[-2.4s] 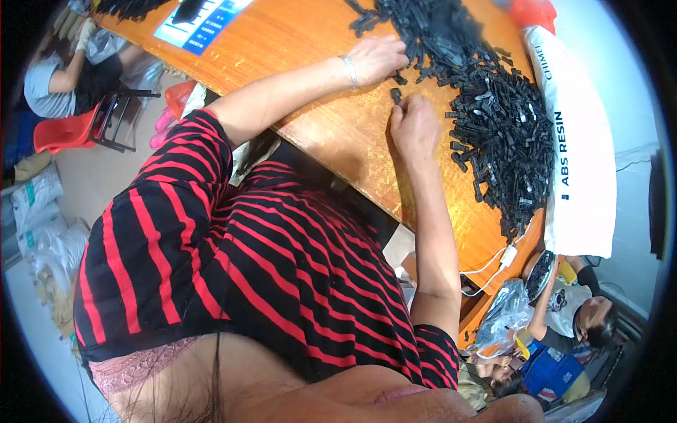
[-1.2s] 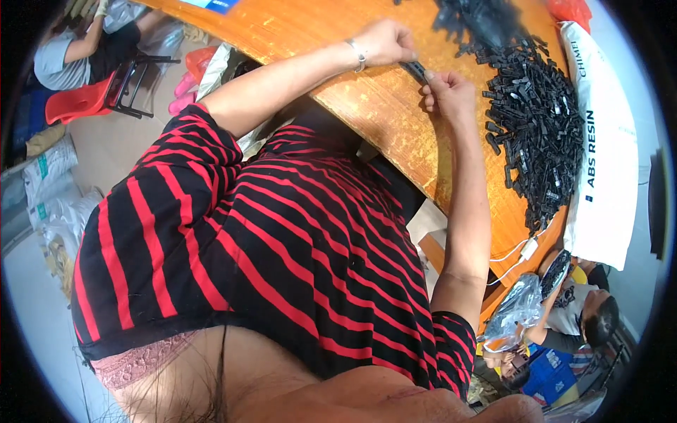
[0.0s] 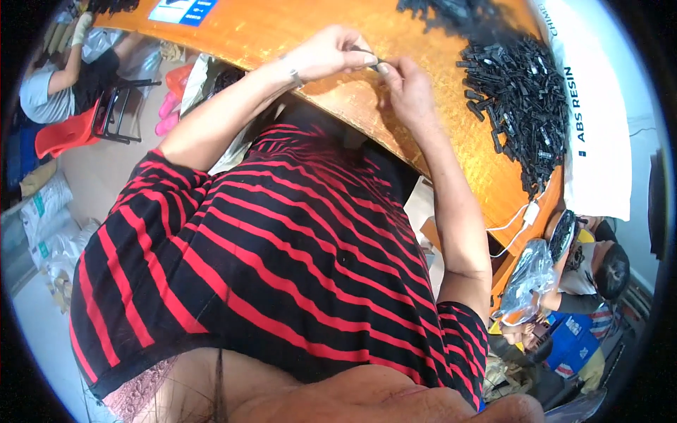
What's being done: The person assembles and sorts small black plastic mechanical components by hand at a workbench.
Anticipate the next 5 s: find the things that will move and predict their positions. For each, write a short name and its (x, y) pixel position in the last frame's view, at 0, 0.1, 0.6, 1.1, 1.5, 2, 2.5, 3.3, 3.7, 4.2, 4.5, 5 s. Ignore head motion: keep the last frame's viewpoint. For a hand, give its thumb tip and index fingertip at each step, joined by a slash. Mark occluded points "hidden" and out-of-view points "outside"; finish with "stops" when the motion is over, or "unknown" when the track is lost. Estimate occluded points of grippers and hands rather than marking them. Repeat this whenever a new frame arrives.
short black plastic clip part: hidden hidden hidden hidden hidden (447, 76) (410, 69) (393, 70) (393, 70) (392, 72) (394, 71) (327, 74)
long black plastic strip part: hidden hidden hidden hidden hidden hidden (374, 38) (407, 56) (397, 65) (394, 68) (395, 68) (325, 70)
left hand: (373, 61)/(369, 64) (365, 66)/(362, 69) (255, 66)/(257, 59) (458, 19)/(471, 14) (436, 21)/(447, 17) (403, 21)/(423, 13) (372, 47)/(365, 36) (398, 44)/(394, 37) (393, 54)/(385, 53) (387, 57)/(377, 55) (388, 55)/(379, 51) (315, 67)/(313, 72)
right hand: (381, 66)/(386, 71) (372, 73)/(374, 79) (475, 114)/(491, 103) (460, 91)/(475, 80) (459, 93)/(475, 81) (450, 86)/(454, 71) (413, 74)/(420, 74) (421, 61)/(415, 57) (408, 67)/(408, 76) (401, 69)/(407, 77) (400, 69)/(409, 76) (396, 72)/(401, 76)

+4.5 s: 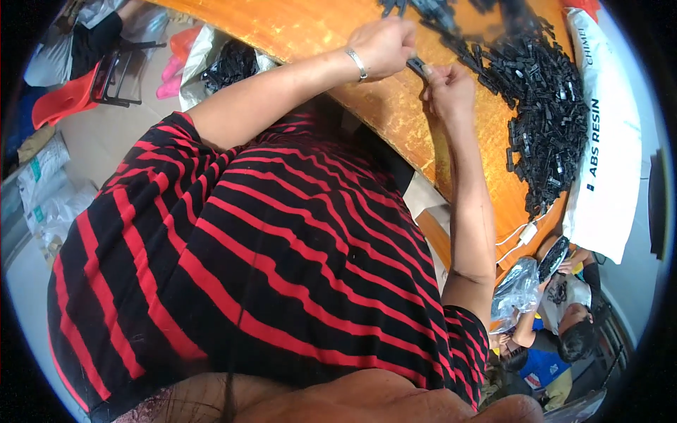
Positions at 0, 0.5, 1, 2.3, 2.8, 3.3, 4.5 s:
short black plastic clip part: (417, 69) (343, 64) hidden hidden hidden hidden hidden
long black plastic strip part: (418, 66) (341, 59) hidden hidden hidden hidden hidden
short black plastic clip part: hidden hidden (457, 64) (400, 63) (401, 63) (404, 62) (226, 26)
long black plastic strip part: hidden hidden hidden (406, 55) (404, 59) (405, 59) (219, 24)
left hand: (412, 50)/(403, 44) (329, 56)/(328, 60) (353, 15)/(345, 5) (401, 43)/(394, 40) (395, 48)/(384, 46) (394, 46)/(381, 40) (217, 30)/(219, 21)
right hand: (424, 67)/(431, 76) (420, 73)/(423, 77) (460, 72)/(469, 73) (420, 57)/(420, 66) (413, 59)/(418, 69) (412, 61)/(421, 69) (437, 54)/(445, 53)

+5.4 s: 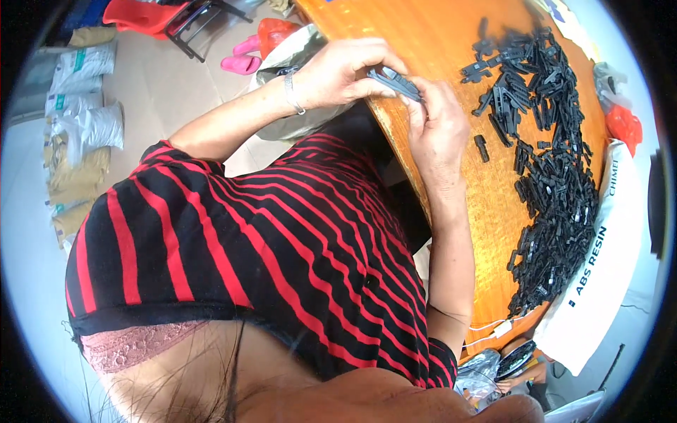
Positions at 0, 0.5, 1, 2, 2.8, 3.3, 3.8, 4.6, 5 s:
short black plastic clip part: (481, 148) (473, 138) (463, 139) (464, 140) (465, 148) (462, 146) (464, 150) stops
long black plastic strip part: hidden hidden (479, 76) (479, 131) (468, 145) (465, 143) (467, 146) stops
left hand: (390, 92)/(398, 74) (321, 77)/(316, 68) (474, 81)/(466, 72) (486, 122)/(483, 116) (470, 133)/(462, 124) (466, 133)/(462, 122) (458, 153)/(461, 137) (469, 144)/(465, 139) (462, 141)/(456, 136)
right hand: (405, 97)/(413, 78) (467, 141)/(477, 136) (461, 147)/(468, 147) (488, 138)/(480, 142) (472, 147)/(474, 162) (469, 145)/(471, 159) (474, 148)/(472, 161) (480, 148)/(481, 156) (474, 147)/(478, 155)

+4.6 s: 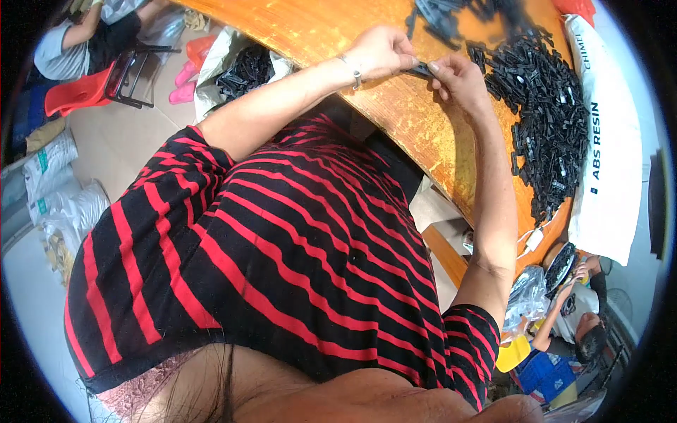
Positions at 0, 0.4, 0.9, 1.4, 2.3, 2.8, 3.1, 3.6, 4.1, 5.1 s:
short black plastic clip part: (419, 72) (418, 72) (416, 74) (308, 57) hidden hidden hidden hidden hidden hidden
long black plastic strip part: (421, 68) (418, 69) (417, 71) (305, 54) hidden hidden hidden hidden hidden hidden
long black plastic strip part: hidden hidden hidden hidden (409, 20) (423, 52) (425, 64) (422, 67) (421, 66) hidden
left hand: (415, 63)/(410, 60) (408, 64)/(400, 62) (409, 62)/(399, 57) (302, 49)/(298, 50) (408, 30)/(395, 23) (411, 40)/(408, 35) (418, 52)/(412, 46) (415, 57)/(406, 49) (414, 52)/(403, 46) (434, 40)/(437, 30)
right hand: (429, 63)/(434, 70) (423, 65)/(431, 71) (421, 68)/(432, 77) (417, 73)/(424, 75) (416, 70)/(425, 69) (434, 56)/(438, 57) (436, 68)/(437, 73) (428, 71)/(434, 78) (425, 71)/(431, 79) (474, 89)/(479, 91)

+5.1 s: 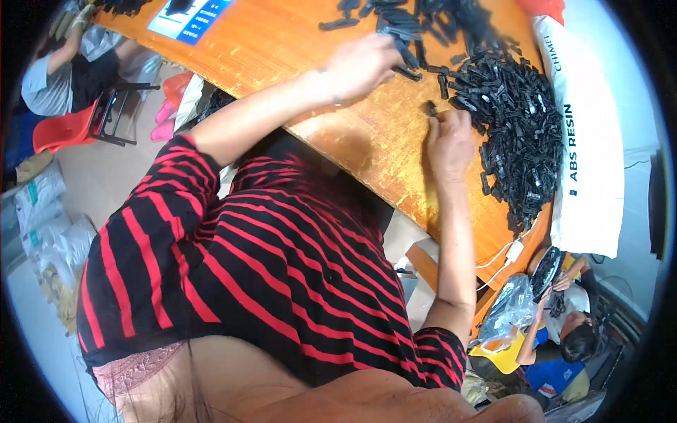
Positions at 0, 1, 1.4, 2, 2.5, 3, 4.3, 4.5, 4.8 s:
short black plastic clip part: (431, 110) (388, 104) (389, 103) (393, 106) (361, 110) hidden hidden hidden hidden
long black plastic strip part: (405, 72) (393, 97) (392, 99) (395, 102) (356, 105) hidden hidden hidden hidden
short black plastic clip part: hidden hidden hidden hidden hidden (446, 82) (385, 100) stops
left hand: (393, 74)/(396, 64) (391, 86)/(382, 84) (389, 87)/(379, 79) (392, 89)/(381, 81) (361, 111)/(362, 114) (239, 92)/(244, 75) (390, 80)/(383, 76) (389, 85)/(382, 82) (385, 86)/(375, 82)
right hand: (437, 118)/(442, 120) (402, 99)/(403, 107) (398, 100)/(401, 108) (398, 102)/(408, 113) (371, 115)/(377, 122) (437, 91)/(446, 88) (403, 94)/(400, 99) (398, 99)/(399, 106) (397, 99)/(400, 108)

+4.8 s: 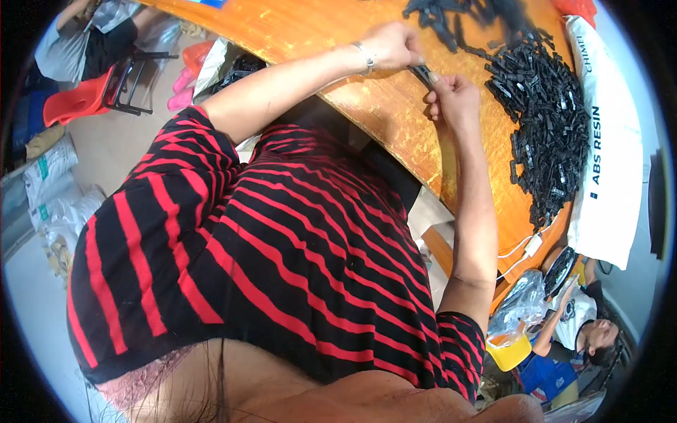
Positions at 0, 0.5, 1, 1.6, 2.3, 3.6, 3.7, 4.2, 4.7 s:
long black plastic strip part: (424, 72) (423, 75) (278, 81) hidden hidden hidden hidden hidden hidden
short black plastic clip part: hidden hidden hidden (476, 65) (418, 79) (422, 82) (424, 82) (309, 78) hidden
long black plastic strip part: hidden hidden hidden (448, 43) (417, 56) (423, 78) (425, 78) (306, 75) hidden
left hand: (420, 61)/(410, 56) (415, 63)/(405, 57) (275, 81)/(267, 81) (441, 42)/(447, 36) (420, 44)/(420, 49) (416, 66)/(406, 60) (419, 68)/(408, 60) (302, 69)/(296, 76) (327, 27)/(325, 20)
right hand: (433, 75)/(436, 84) (428, 79)/(434, 88) (424, 77)/(428, 83) (468, 65)/(476, 71) (437, 72)/(445, 69) (429, 79)/(439, 88) (427, 82)/(436, 92) (457, 92)/(464, 95) (469, 87)/(474, 76)

